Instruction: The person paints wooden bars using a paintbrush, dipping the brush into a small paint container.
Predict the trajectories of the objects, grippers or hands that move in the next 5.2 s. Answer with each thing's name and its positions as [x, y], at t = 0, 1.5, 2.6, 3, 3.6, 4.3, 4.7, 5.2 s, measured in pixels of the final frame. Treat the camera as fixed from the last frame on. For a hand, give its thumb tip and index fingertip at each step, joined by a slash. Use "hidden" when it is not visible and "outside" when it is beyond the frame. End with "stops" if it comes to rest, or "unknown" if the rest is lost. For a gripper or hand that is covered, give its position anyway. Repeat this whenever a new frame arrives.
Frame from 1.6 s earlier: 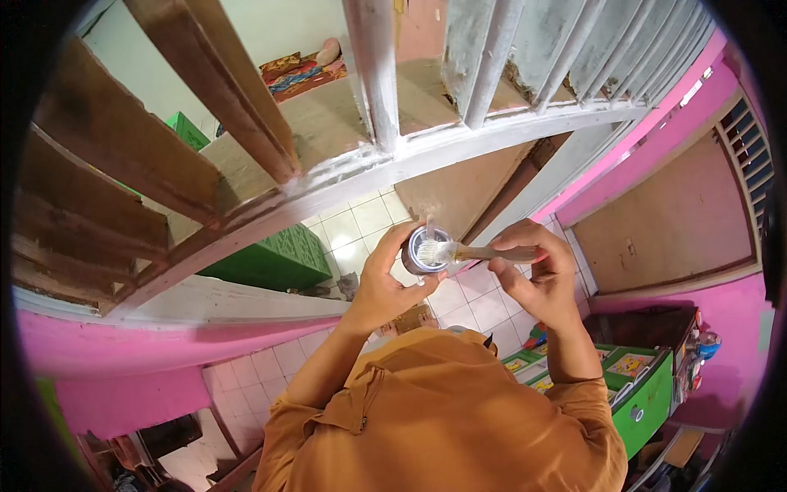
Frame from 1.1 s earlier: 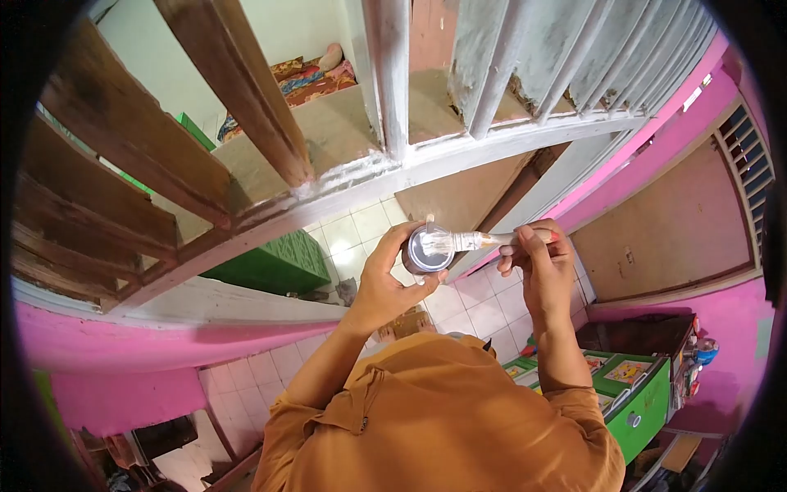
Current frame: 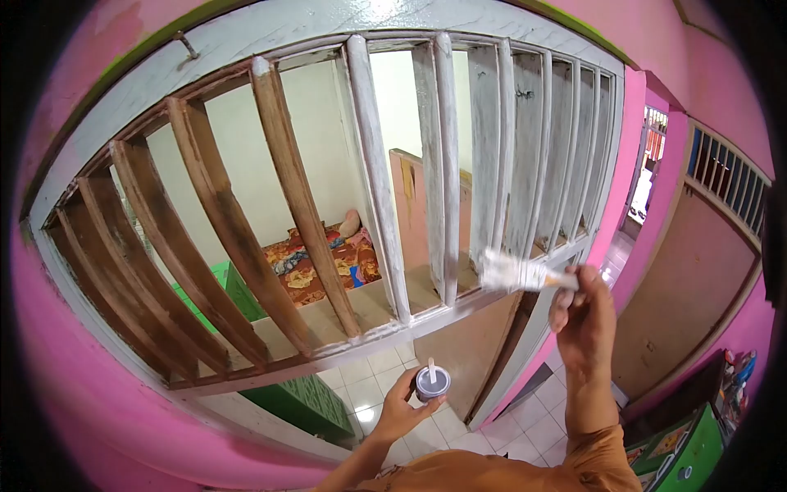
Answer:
wooden-handled paintbrush: [541, 278] [541, 90] [493, 110] [478, 103] [460, 152] [458, 218] [392, 136] [369, 131]
small paint can: [432, 384] hidden [409, 400] [412, 401] [413, 404] [409, 409] stops
right hand: [585, 270]/[565, 271] [537, 144]/[559, 117] [500, 177]/[517, 142] [501, 161]/[492, 129] [499, 223]/[483, 190] [492, 278]/[467, 266] [448, 166]/[408, 157] [413, 150]/[384, 153]

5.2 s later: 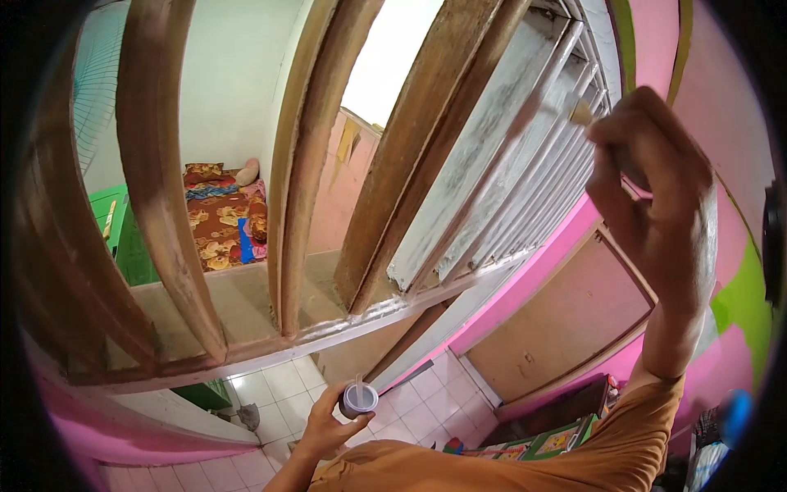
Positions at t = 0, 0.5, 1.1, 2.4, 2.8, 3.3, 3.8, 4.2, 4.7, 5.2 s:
wooden-handled paintbrush: [580, 114] [575, 95] [557, 137] [463, 277] [463, 258] [479, 281] [575, 249] [526, 239] [530, 221] [554, 225]
right hand: [613, 159]/[606, 150] [611, 129]/[602, 112] [578, 183]/[576, 171] [493, 325]/[485, 304] [477, 323]/[476, 301] [510, 335]/[504, 318] [587, 290]/[597, 271] [537, 283]/[539, 267] [534, 274]/[537, 256] [563, 231]/[567, 220]

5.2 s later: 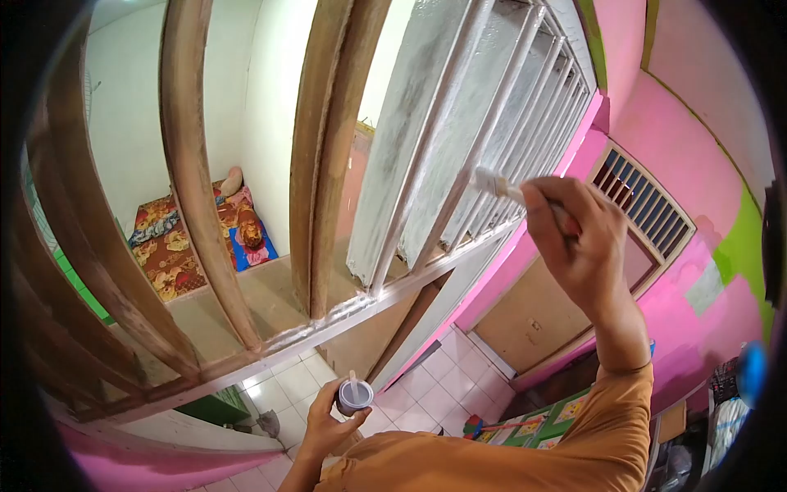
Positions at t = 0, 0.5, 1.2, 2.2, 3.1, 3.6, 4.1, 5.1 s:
wooden-handled paintbrush: [519, 196] [533, 145] [578, 92] [596, 171] [523, 248] [510, 296] [408, 364] [341, 413]
small paint can: [353, 397] [358, 396] [355, 395] [357, 396] [378, 391] [376, 382] [340, 406] [304, 435]
left hand: [368, 412]/[351, 382] [371, 410]/[355, 382] [369, 409]/[352, 379] [371, 409]/[353, 382] [394, 402]/[375, 374] [391, 396]/[369, 366] [362, 418]/[322, 391] [328, 441]/[287, 423]
right hand: [531, 201]/[533, 188] [543, 140]/[547, 136] [591, 105]/[600, 98] [612, 197]/[612, 182] [526, 275]/[533, 256] [528, 312]/[528, 301] [432, 360]/[430, 352] [365, 402]/[356, 393]

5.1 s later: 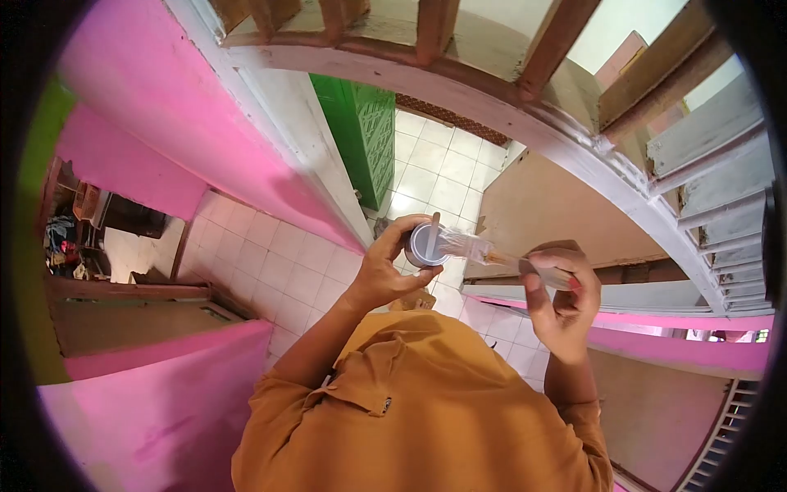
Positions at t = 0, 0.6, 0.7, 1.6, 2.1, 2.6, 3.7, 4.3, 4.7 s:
wooden-handled paintbrush: [498, 258] [436, 230] [437, 225] [513, 222] [540, 235] [583, 269] [694, 229] hidden hidden
small paint can: [427, 245] [415, 231] [417, 229] [448, 218] [482, 220] [521, 234] [515, 226] [510, 239] [497, 236]
left hand: [436, 272]/[427, 219] [423, 260]/[418, 206] [424, 258]/[421, 204] [450, 248]/[450, 195] [482, 250]/[485, 198] [518, 268]/[528, 206] [513, 259]/[522, 201] [508, 268]/[517, 214] [500, 265]/[508, 212]
right hand: [527, 275]/[537, 257] [448, 244]/[444, 219] [451, 242]/[448, 220] [545, 219]/[538, 216] [576, 242]/[561, 240] [626, 288]/[610, 284] [674, 301]/[723, 293] unknown

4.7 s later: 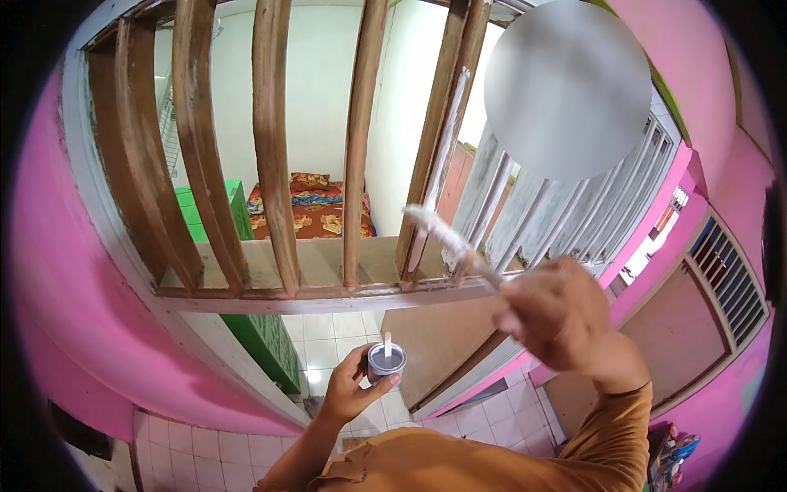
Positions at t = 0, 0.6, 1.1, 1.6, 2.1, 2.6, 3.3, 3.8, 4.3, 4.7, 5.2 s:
wooden-handled paintbrush: [475, 261] [528, 109] [579, 125] [599, 112] [612, 125] [579, 138] [595, 95] [545, 199] [550, 193] [514, 255] [577, 151]
small paint can: [385, 364] [382, 366] [386, 363] [391, 361] [390, 368] [385, 377] [388, 378] [388, 380] stops
left hand: [397, 379]/[383, 347] [393, 381]/[379, 351] [394, 377]/[383, 345] [398, 374]/[387, 343] [400, 384]/[388, 352] [398, 390]/[382, 359] [399, 393]/[383, 363] [398, 397]/[382, 365] stops
right hand: [487, 315]/[504, 287] [560, 167]/[585, 135] [569, 205]/[583, 184] [580, 193]/[592, 184] [639, 178]/[634, 154] [614, 167]/[599, 152] [620, 113]/[605, 100] [557, 221]/[556, 211] [562, 214]/[565, 201] [528, 259]/[528, 259] [595, 185]/[590, 170]

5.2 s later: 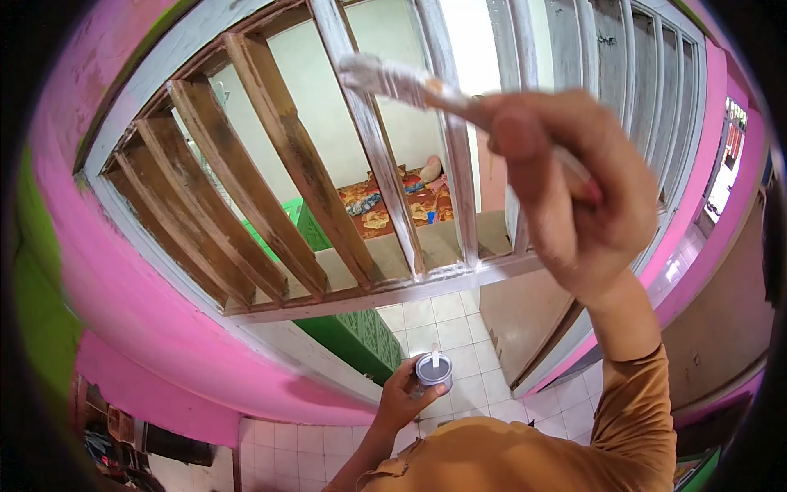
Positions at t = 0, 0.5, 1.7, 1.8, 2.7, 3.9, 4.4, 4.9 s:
wooden-handled paintbrush: [455, 103] [469, 199] [468, 286] [466, 298] [471, 298] [442, 307] [401, 255] [372, 239]
right hand: [504, 136]/[497, 116] [492, 243]/[502, 219] [485, 314]/[491, 291] [480, 329]/[482, 306] [497, 338]/[501, 306] [472, 344]/[444, 322] [443, 296]/[391, 283] [413, 282]/[361, 259]

